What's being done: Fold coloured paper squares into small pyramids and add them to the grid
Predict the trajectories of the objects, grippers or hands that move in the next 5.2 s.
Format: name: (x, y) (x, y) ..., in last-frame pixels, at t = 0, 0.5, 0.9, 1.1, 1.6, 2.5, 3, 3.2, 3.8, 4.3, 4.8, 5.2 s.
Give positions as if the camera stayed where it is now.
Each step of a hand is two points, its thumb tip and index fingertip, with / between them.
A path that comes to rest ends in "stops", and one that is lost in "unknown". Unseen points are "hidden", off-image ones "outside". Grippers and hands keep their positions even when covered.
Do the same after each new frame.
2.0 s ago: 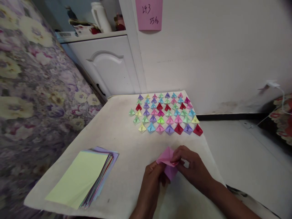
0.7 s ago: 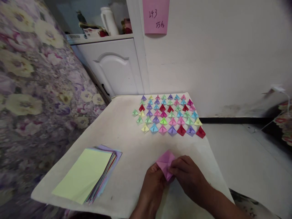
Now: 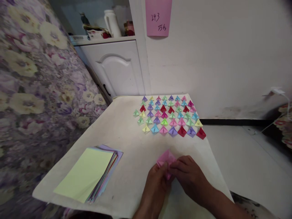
pink folded origami paper: (167, 161) (169, 159) (170, 159) (170, 160) (170, 160) (169, 159) (171, 161) (172, 162) (170, 160) (172, 163) (178, 167) (178, 170)
left hand: (168, 162)/(171, 161) (168, 159)/(173, 155) (170, 160)/(174, 157) (171, 160)/(174, 156) (172, 163)/(173, 161) (171, 162)/(172, 159) (170, 163)/(172, 166) (167, 163)/(168, 170) (175, 165)/(176, 165) (173, 166)/(175, 167) (178, 169)/(180, 162) (176, 169)/(172, 163)
right hand: (173, 173)/(167, 173) (183, 152)/(181, 161) (175, 159)/(179, 166) (174, 162)/(177, 167) (175, 163)/(180, 167) (179, 158)/(183, 164) (176, 162)/(182, 166) (176, 162)/(183, 165) (175, 163)/(181, 167) (174, 163)/(175, 164) (177, 161)/(176, 164) (176, 164)/(176, 166)

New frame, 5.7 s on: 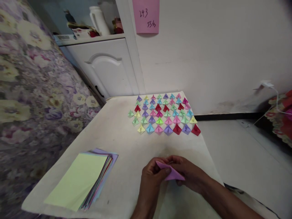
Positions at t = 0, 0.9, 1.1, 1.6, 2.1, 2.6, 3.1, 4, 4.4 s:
pink folded origami paper: (171, 172) (166, 167) (166, 168) (168, 168) (165, 162) (164, 162) (164, 162) (167, 162) (166, 165)
left hand: (170, 169)/(167, 165) (165, 163)/(166, 166) (163, 162)/(164, 168) (163, 160)/(166, 168) (167, 163)/(167, 168) (168, 166)/(168, 166) stops
right hand: (167, 167)/(165, 165) (168, 165)/(170, 168) (168, 165)/(171, 169) (170, 164)/(173, 167) (170, 163)/(174, 166) (173, 159)/(175, 166) (175, 160)/(171, 161) (175, 163)/(172, 163) (174, 166)/(169, 166)

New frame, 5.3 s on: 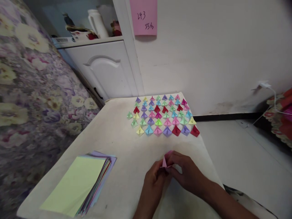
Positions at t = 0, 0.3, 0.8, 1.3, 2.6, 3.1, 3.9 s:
pink folded origami paper: (166, 162) (166, 162) (166, 166) (167, 161) (174, 159) (173, 161) (170, 142)
left hand: (167, 172)/(171, 158) (169, 172)/(171, 156) (164, 164)/(168, 157) (166, 166)/(169, 165) (178, 168)/(178, 174) (175, 163)/(176, 172) (173, 142)/(173, 146)
right hand: (170, 168)/(168, 171) (170, 168)/(169, 171) (170, 170)/(166, 171) (170, 168)/(167, 165) (172, 151)/(180, 157) (171, 154)/(178, 160) (169, 132)/(175, 138)

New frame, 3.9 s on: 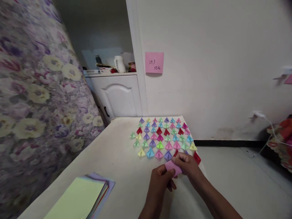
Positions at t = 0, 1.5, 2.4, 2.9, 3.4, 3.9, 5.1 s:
left hand: (175, 168)/(176, 173) (172, 169)/(174, 173) (168, 168)/(172, 175) (163, 169)/(173, 175) (166, 165)/(173, 170) (172, 169)/(175, 174) (170, 170)/(172, 174)
right hand: (172, 157)/(178, 164) (171, 167)/(170, 165) (170, 167)/(173, 171) (173, 171)/(170, 173) (173, 167)/(170, 169) (172, 165)/(174, 171) (173, 169)/(169, 171)

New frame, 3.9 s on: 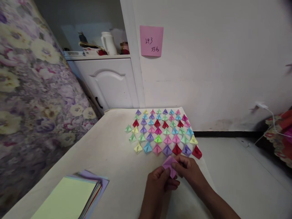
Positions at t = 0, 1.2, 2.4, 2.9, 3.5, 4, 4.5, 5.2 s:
pink folded origami paper: (170, 165) (167, 165) (156, 165) (155, 165) (165, 165) (166, 166) stops
left hand: (172, 168)/(175, 172) (170, 168)/(172, 172) (158, 171)/(158, 172) (156, 165)/(159, 166) (163, 168)/(167, 173) (162, 167)/(166, 173) (164, 169)/(165, 176) (164, 170)/(166, 177)
right hand: (172, 164)/(174, 169) (173, 167)/(169, 169) (169, 177)/(156, 170) (169, 174)/(162, 169) (165, 171)/(169, 176) (164, 171)/(169, 175) (168, 166)/(169, 172) (167, 167)/(169, 173)

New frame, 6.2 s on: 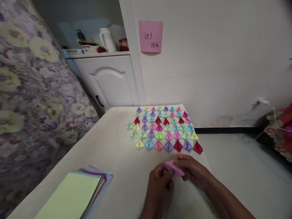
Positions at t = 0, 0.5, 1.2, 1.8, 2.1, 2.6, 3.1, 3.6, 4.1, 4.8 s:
pink folded origami paper: (174, 168) (173, 168) (169, 165) (170, 165) (170, 167) (168, 166) stops
left hand: (174, 169)/(175, 171) (173, 168)/(169, 163) (168, 165)/(168, 168) (167, 164)/(170, 169) (164, 163)/(164, 170) (167, 164)/(166, 169) (166, 164)/(167, 167) (167, 164)/(167, 166) (168, 165)/(168, 167) (167, 167)/(171, 167)
right hand: (175, 162)/(179, 167) (172, 164)/(175, 168) (168, 167)/(169, 167) (168, 165)/(172, 170) (167, 167)/(170, 171) (167, 168)/(169, 171) (167, 168)/(169, 170) (168, 169)/(169, 169) (174, 166)/(171, 166) (170, 168)/(167, 167)

